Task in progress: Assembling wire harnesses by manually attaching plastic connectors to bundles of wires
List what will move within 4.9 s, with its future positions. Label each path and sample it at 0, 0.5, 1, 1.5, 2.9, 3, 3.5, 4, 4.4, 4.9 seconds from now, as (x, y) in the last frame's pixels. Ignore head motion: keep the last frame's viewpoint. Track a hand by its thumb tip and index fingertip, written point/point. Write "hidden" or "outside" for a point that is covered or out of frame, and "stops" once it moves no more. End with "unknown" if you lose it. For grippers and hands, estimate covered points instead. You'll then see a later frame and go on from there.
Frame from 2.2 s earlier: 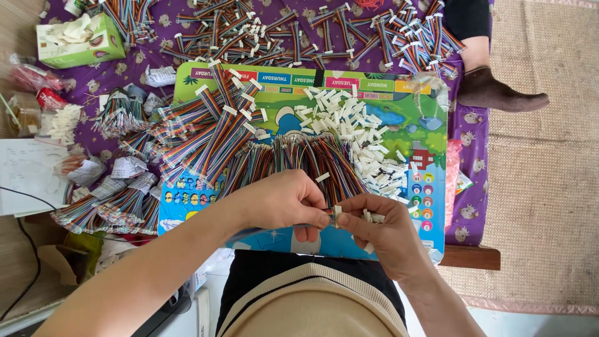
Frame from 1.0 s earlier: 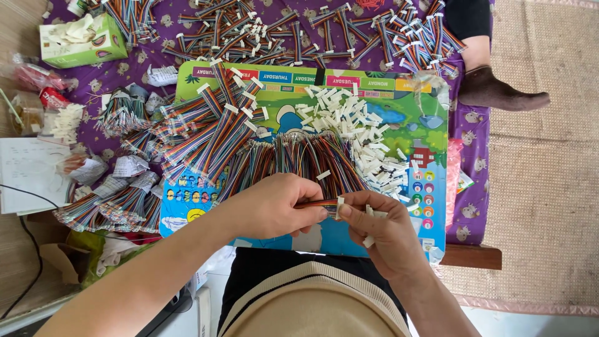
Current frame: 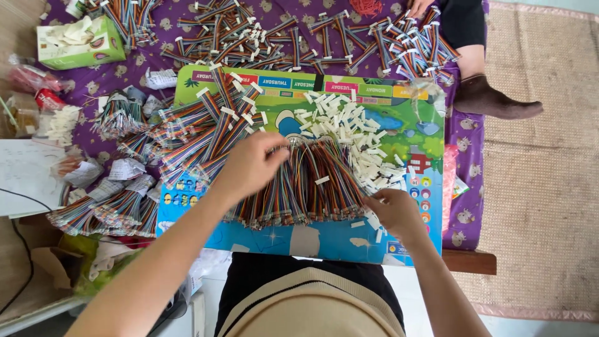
rainbow ribbon wire bundle: (346, 176) (344, 167) (326, 177) (327, 180) (321, 238) (321, 237) (320, 235) (319, 244) (317, 241) (299, 227)
handful of white plastic connectors: (377, 241) (382, 256) hidden hidden (387, 249) (389, 249) (386, 250) (381, 249) (373, 249) (370, 219)
white plastic connector: (284, 162) (263, 137) stops
left hand: (287, 154)/(290, 145) (353, 210)/(366, 207) (330, 156)/(344, 158) (341, 183)/(351, 190) (345, 213)/(344, 223) (346, 211)/(345, 219) (351, 212)/(354, 216) (344, 214)/(349, 214) (353, 212)/(356, 216) (334, 199)/(338, 203)
right hand: (367, 200)/(369, 204) (350, 219)/(343, 226) (343, 227)/(336, 235) (335, 231)/(332, 240) (357, 187)/(346, 190) (361, 186)/(347, 189) (368, 191)/(351, 197) (355, 188)/(342, 198) (345, 185)/(337, 186) (357, 197)/(343, 173)

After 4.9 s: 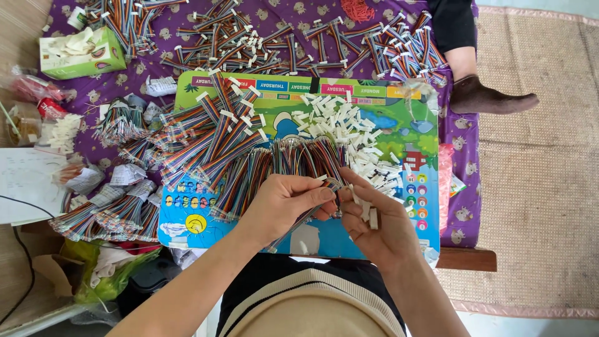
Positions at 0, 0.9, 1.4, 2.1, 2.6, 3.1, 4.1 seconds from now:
rainbow ribbon wire bundle: (299, 221) (280, 235) (279, 230) (280, 225) (280, 226) (287, 227) (302, 213)
handful of white plastic connectors: (369, 213) (368, 219) (377, 223) (378, 222) (371, 221) (371, 225) (365, 221)
white plastic connector: (354, 194) (330, 212) (336, 216) (335, 217) (333, 216) (334, 218) (329, 211)
left hand: (333, 193)/(337, 197) (327, 234)/(325, 238) (326, 231)/(327, 233) (326, 233)/(329, 234) (323, 227)/(316, 236) (320, 226)/(311, 242) (321, 221)/(304, 231)
right hand: (356, 192)/(341, 170) (335, 217)/(328, 210) (346, 226)/(338, 210) (340, 224)/(332, 211) (333, 222)/(334, 215) (334, 225)/(335, 218) (329, 217)/(329, 212)

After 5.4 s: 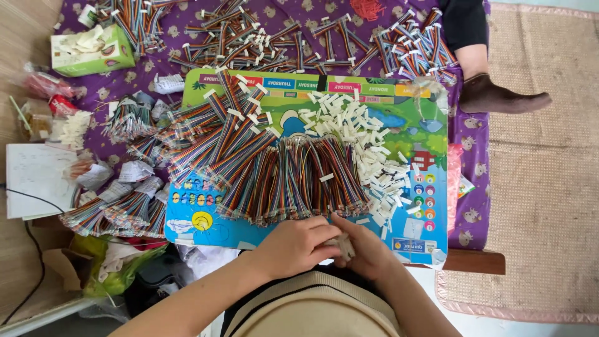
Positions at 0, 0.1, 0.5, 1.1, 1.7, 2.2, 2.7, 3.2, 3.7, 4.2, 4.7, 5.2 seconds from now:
rainbow ribbon wire bundle: hidden hidden (347, 174) (316, 161) (316, 184) (316, 237) (308, 241) (308, 229) (300, 239) (299, 234) (282, 230) (283, 229)
handful of white plastic connectors: (345, 246) (347, 244) (355, 235) (368, 218) (370, 236) (376, 208) (382, 214) (377, 213) (375, 221) (375, 216) (381, 218) (383, 219)
white plastic connector: hidden hidden hidden hidden hidden hidden hidden hidden hidden (349, 206) (344, 226) (343, 225)
left hand: (339, 248)/(338, 238) (340, 242)/(342, 227) (332, 224)/(332, 220) (346, 202)/(352, 200) (309, 156)/(323, 160) (356, 210)/(348, 224) (352, 214)/(357, 223) (343, 207)/(348, 215) (338, 224)/(340, 234) (340, 225)/(339, 237) (332, 232)/(326, 243) (332, 232)/(323, 244)
right hand: (333, 215)/(326, 236) (344, 213)/(346, 230) (353, 201)/(360, 198) (344, 209)/(341, 213) (340, 230)/(348, 242) (348, 187)/(340, 188) (358, 192)/(348, 200) (368, 185)/(354, 207) (348, 217)/(340, 211) (346, 225)/(336, 201) (352, 229)/(345, 218) (350, 228)/(344, 217)

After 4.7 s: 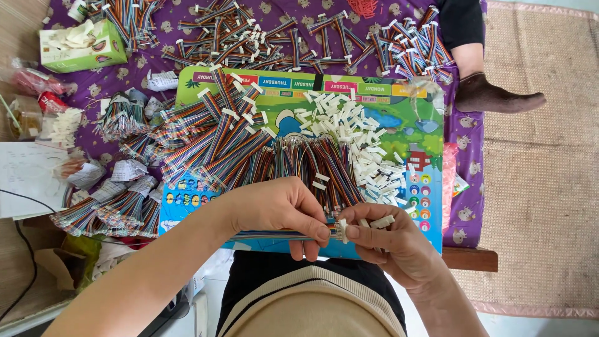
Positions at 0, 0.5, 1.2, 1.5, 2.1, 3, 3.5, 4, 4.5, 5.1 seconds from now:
rainbow ribbon wire bundle: (279, 235) (281, 234) (280, 229) (281, 230) (290, 235) (282, 218) (279, 221) (229, 149) (238, 155) (238, 155)
handful of white plastic connectors: (378, 223) (381, 224) (376, 227) (374, 226) (364, 234) (366, 220) (358, 223) (402, 214) (452, 204) (422, 215)
white plastic connector: (342, 230) (341, 230) (338, 229) (337, 226) (333, 231) (335, 215) (329, 218) (269, 132) stops
left hand: (330, 238)/(323, 249) (330, 238)/(320, 250) (327, 238)/(318, 248) (326, 235)/(316, 246) (319, 237)/(307, 254) (321, 219)/(303, 229) (319, 218)/(317, 237) (272, 141)/(278, 122) (372, 215)/(361, 191) (380, 186)/(369, 193)
right hand: (349, 233)/(343, 222) (347, 233)/(341, 222) (340, 235)/(338, 226) (337, 230)/(336, 224) (330, 235)/(330, 231) (335, 218)/(338, 214) (327, 224)/(330, 217) (325, 181)/(326, 179) (460, 197)/(450, 204) (396, 194)/(377, 207)

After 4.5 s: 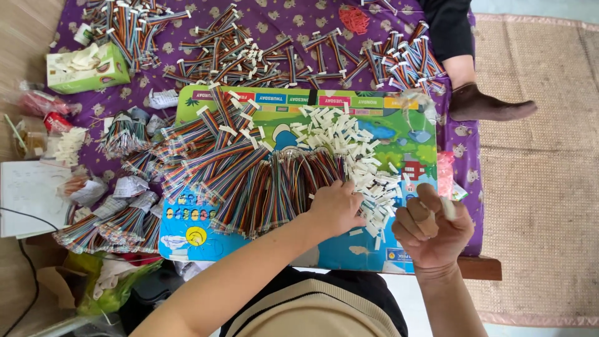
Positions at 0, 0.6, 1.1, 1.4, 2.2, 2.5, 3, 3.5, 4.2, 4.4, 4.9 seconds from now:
rainbow ribbon wire bundle: (337, 173) (336, 179) (351, 182) (343, 172) (315, 250) (315, 248) (307, 247) stops
handful of white plastic connectors: (440, 211) (413, 222) (392, 231) (379, 237) hidden hidden hidden hidden (371, 238) stops
left hand: (366, 224)/(355, 201) (371, 196)/(361, 202) (357, 213)/(378, 215) (359, 213)/(368, 214) (353, 226)/(350, 238) (351, 225)/(341, 238) (347, 227)/(346, 233) (347, 227)/(342, 238) (343, 229)/(341, 233) (339, 227)/(345, 229) (339, 227)/(341, 233)
right hand: (447, 203)/(438, 211) (389, 202)/(371, 216) (366, 231)/(357, 234) (351, 228)/(345, 237) (356, 199)/(346, 205) (356, 202)/(371, 231) (353, 203)/(355, 228) (344, 204)/(340, 221) (350, 203)/(365, 238) (354, 203)/(365, 245) (350, 207)/(358, 238)

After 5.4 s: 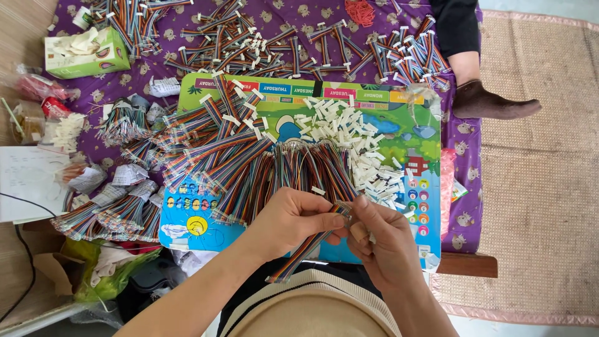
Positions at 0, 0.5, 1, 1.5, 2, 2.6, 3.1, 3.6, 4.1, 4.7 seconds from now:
rainbow ribbon wire bundle: (308, 244) (304, 246) (304, 240) (295, 254) (296, 248) (293, 257) (282, 250) (283, 250) (283, 245) (285, 239)
handful of white plastic connectors: (372, 238) (369, 234) (367, 230) (364, 244) (363, 259) (355, 233) (379, 259) (379, 263) (378, 263) (369, 234)
white plastic connector: hidden hidden hidden hidden (345, 228) (338, 230) (343, 241) (341, 244) (340, 243) (339, 234)
left hand: (344, 221)/(348, 224) (344, 221)/(347, 230) (339, 216)/(338, 230) (337, 242)/(339, 252) (332, 230)/(337, 239) (336, 251)/(335, 262) (329, 250)/(326, 261) (330, 253)/(324, 264) (329, 254)/(323, 261) (332, 245)/(322, 251)
right hand: (359, 199)/(355, 231) (347, 203)/(358, 233) (375, 189)/(344, 193) (345, 216)/(348, 215) (346, 236)/(334, 218) (342, 241)/(329, 212) (349, 244)/(343, 236) (348, 248)/(339, 240) (347, 247)/(342, 239) (341, 236)/(341, 232)

